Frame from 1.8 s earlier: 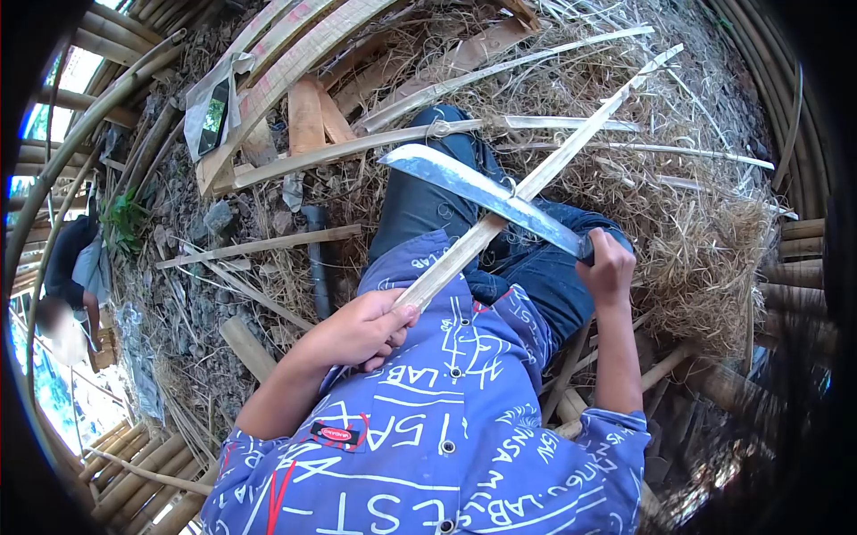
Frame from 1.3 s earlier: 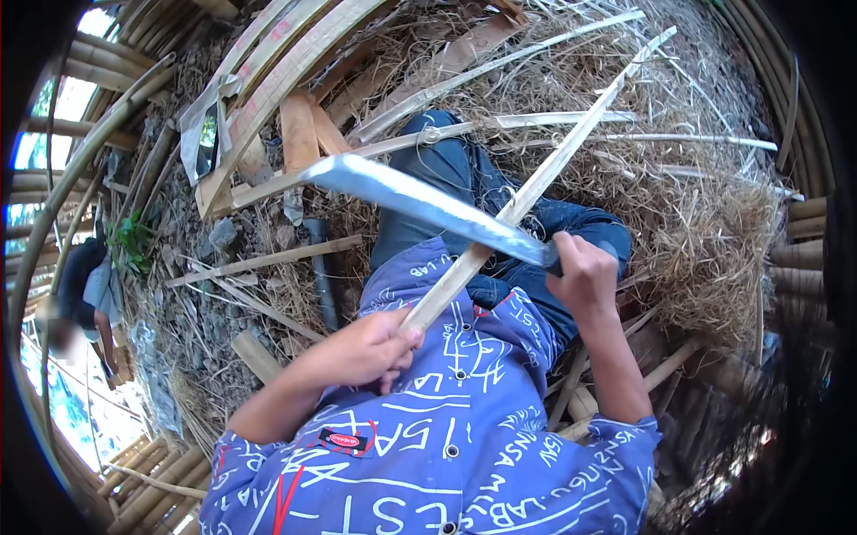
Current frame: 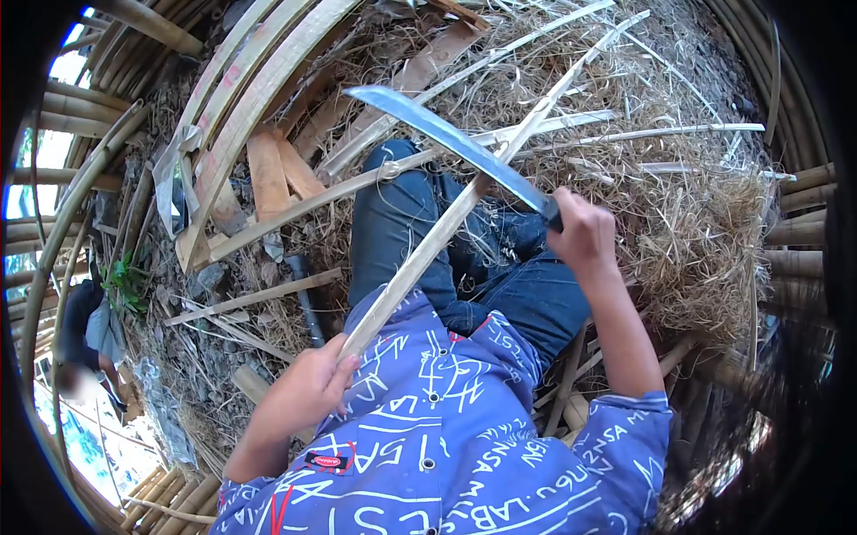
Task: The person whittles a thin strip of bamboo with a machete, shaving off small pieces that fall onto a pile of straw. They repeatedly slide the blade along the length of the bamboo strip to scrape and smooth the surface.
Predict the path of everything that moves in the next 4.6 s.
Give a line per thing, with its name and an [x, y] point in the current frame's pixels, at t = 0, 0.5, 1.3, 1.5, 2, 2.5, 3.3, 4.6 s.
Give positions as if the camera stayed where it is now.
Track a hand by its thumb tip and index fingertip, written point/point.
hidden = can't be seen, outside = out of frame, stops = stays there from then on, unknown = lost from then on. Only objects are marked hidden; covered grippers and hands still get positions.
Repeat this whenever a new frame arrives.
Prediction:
machete with black handle: [471, 151] [449, 140] [444, 168] [568, 76] [510, 100] [512, 88] [491, 100] [499, 124]
long thin bamboo strip: [475, 190] [472, 179] [474, 179] [481, 182] [487, 144] [482, 134] [483, 153] [506, 137]
left hand: [357, 356]/[355, 362] [339, 348]/[332, 348] [329, 348]/[322, 346] [331, 350]/[325, 347] [339, 341]/[333, 343] [330, 338]/[328, 341] [336, 337]/[336, 342] [372, 305]/[359, 329]
right hand: [558, 208]/[566, 195] [552, 196]/[557, 174] [561, 192]/[563, 180] [604, 148]/[610, 143] [567, 159]/[579, 152] [557, 151]/[570, 143] [567, 141]/[574, 132] [545, 192]/[559, 189]

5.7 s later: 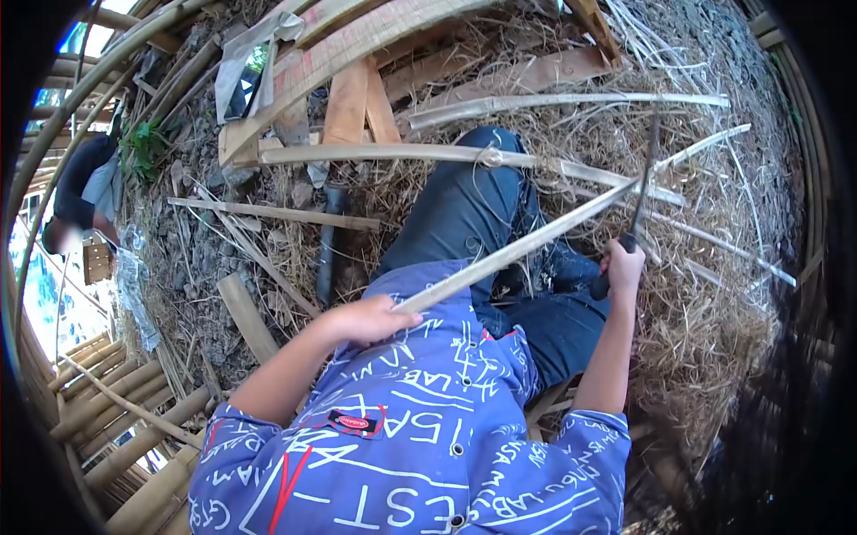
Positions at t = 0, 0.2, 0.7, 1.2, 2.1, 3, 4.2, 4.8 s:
machete with black handle: [643, 194] [575, 179] [614, 161] [655, 168] [601, 197] [679, 196] [485, 186] [654, 207]
long thin bamboo strip: [576, 217] [543, 205] [601, 198] [614, 188] [623, 190] [638, 192] [604, 191] [600, 213]
left hand: [422, 317]/[394, 330] [413, 280]/[378, 302] [413, 297]/[381, 320] [391, 304]/[369, 324] [392, 309]/[364, 327] [404, 310]/[374, 327] [373, 260]/[348, 256] [374, 274]/[354, 271]
right hand: [611, 239]/[610, 247] [595, 248]/[602, 248] [621, 240]/[631, 240] [655, 233]/[663, 232] [646, 249]/[653, 241] [674, 257]/[679, 256] [502, 288]/[518, 287] [644, 275]/[646, 279]

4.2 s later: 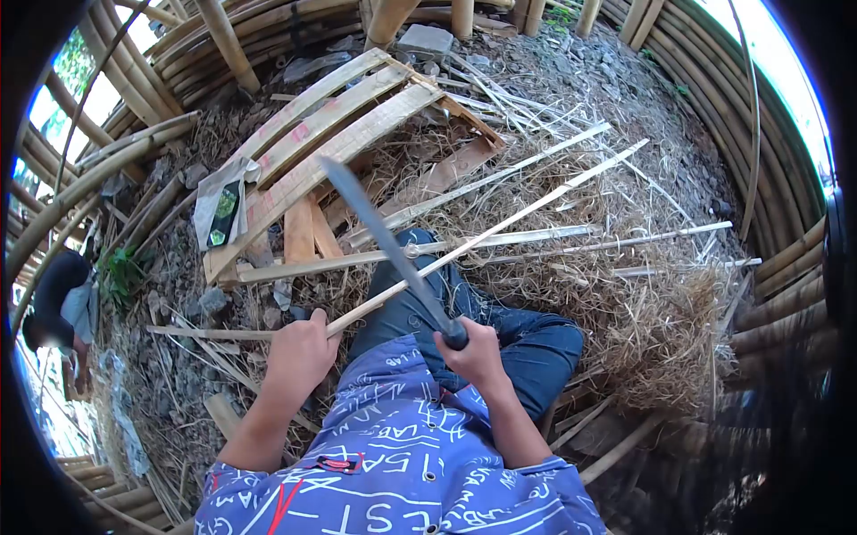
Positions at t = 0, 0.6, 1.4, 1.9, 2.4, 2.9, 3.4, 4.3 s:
machete with black handle: [404, 265] [550, 239] [553, 231] [426, 255] [460, 212] [552, 208] [520, 222] [548, 211]
long thin bamboo strip: [482, 237] [483, 252] [496, 257] [486, 230] [497, 222] [516, 227] [514, 214] [521, 217]
left hand: [336, 329]/[318, 329] [340, 342]/[325, 342] [350, 351]/[337, 353] [342, 324]/[326, 332] [344, 319]/[329, 329] [362, 334]/[349, 342] [352, 324]/[342, 336] [361, 324]/[353, 343]
right hand: [438, 334]/[452, 332] [564, 293]/[569, 296] [561, 287]/[566, 290] [478, 290]/[489, 286] [472, 288]/[483, 285] [559, 262]/[564, 262] [548, 271]/[554, 265] [546, 267]/[555, 270]

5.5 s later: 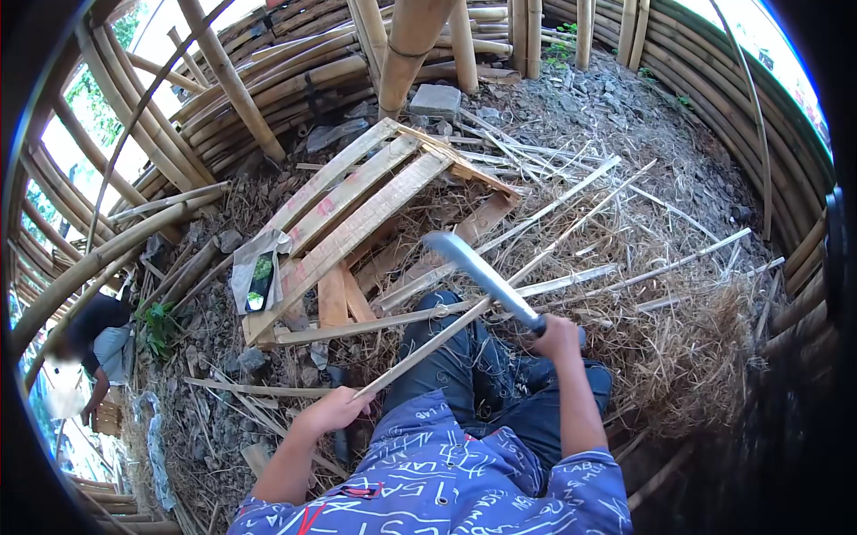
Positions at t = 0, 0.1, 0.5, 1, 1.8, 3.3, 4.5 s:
machete with black handle: [498, 288] [544, 273] [490, 295] [566, 269] [509, 296] [565, 268] [547, 292]
long thin bamboo strip: [502, 288] [500, 291] [505, 285] [517, 289] [520, 276] [535, 286] [533, 297]
left hand: [373, 393]/[366, 407] [371, 396]/[365, 410] [379, 386]/[370, 398] [379, 394]/[370, 409] [374, 390]/[368, 409] [378, 414]/[373, 434] [377, 415]/[371, 435]
right hand: [537, 330]/[545, 322] [566, 325]/[571, 322] [522, 345]/[530, 339] [577, 323]/[583, 323] [543, 342]/[550, 335] [583, 322]/[589, 317] [579, 335]/[583, 326]

